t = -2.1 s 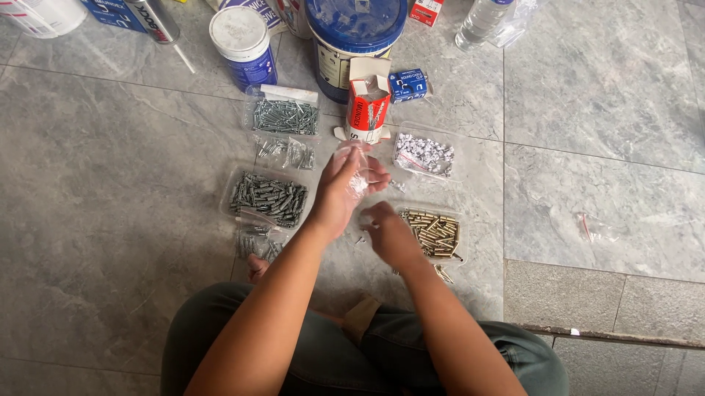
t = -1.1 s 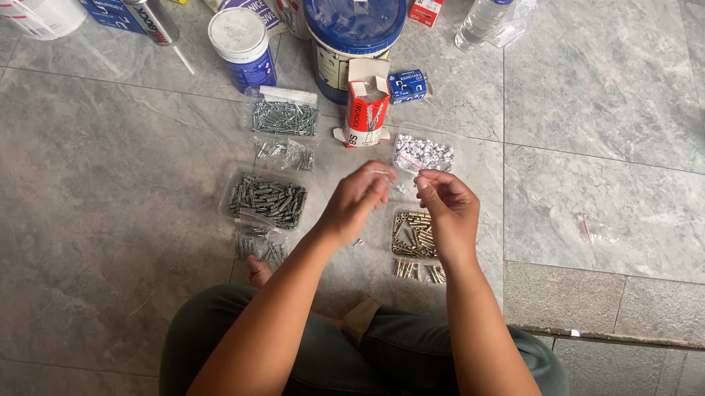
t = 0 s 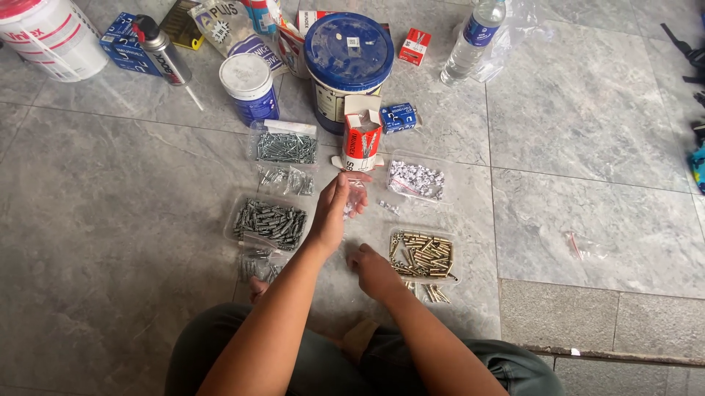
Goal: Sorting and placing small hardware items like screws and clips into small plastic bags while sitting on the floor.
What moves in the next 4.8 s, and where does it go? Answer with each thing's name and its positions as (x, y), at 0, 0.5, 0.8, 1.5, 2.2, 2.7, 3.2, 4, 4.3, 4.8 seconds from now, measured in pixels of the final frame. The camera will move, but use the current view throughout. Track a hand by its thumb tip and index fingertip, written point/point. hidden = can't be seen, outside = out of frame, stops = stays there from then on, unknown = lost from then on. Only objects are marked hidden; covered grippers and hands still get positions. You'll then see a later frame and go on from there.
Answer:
small clear zip bag: (354, 198) (363, 196) (387, 209) (350, 195) (352, 193) (391, 209) (409, 202) (405, 201) (406, 202) (400, 208)
small white cable clip: hidden (376, 228) (405, 205) hidden hidden hidden hidden hidden hidden hidden
left hand: (342, 175)/(370, 179) (356, 182)/(374, 184) (400, 219)/(395, 198) (342, 172)/(367, 174) (344, 173)/(367, 176) (404, 223)/(400, 196) (395, 212)/(411, 198) (393, 199)/(393, 194) (388, 195)/(389, 195) (391, 207)/(393, 208)
right hand: (357, 269)/(353, 266) (377, 234)/(369, 225) (409, 206)/(412, 197) (353, 265)/(344, 244) (352, 252)/(350, 247) (395, 217)/(393, 209) (397, 223)/(397, 220) (420, 201)/(422, 200) (425, 198)/(427, 198) (406, 206)/(407, 204)

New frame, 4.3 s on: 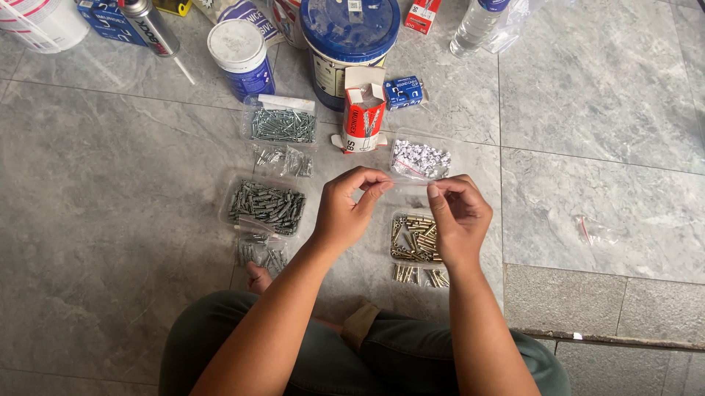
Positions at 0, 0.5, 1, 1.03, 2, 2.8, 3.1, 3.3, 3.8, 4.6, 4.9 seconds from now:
small clear zip bag: (409, 196) (402, 202) (406, 202) (406, 201) (423, 189) stops
left hand: (389, 183)/(390, 183) (392, 197)/(394, 197) (390, 198)/(399, 196) (391, 198)/(400, 195) (392, 200)/(395, 192) (390, 208)/(392, 202) (383, 214)/(387, 207) (383, 219)/(387, 213) (368, 236)/(373, 222) (380, 235)/(383, 222) (381, 237)/(384, 226)
right hand: (429, 187)/(431, 186) (408, 195)/(409, 193) (406, 195)/(412, 201) (407, 196)/(412, 199) (428, 196)/(430, 197) (416, 201)/(413, 191) (424, 227)/(424, 216) (421, 262)/(421, 243) (427, 242)/(421, 223) (421, 232)/(423, 223) (425, 229)/(426, 224)

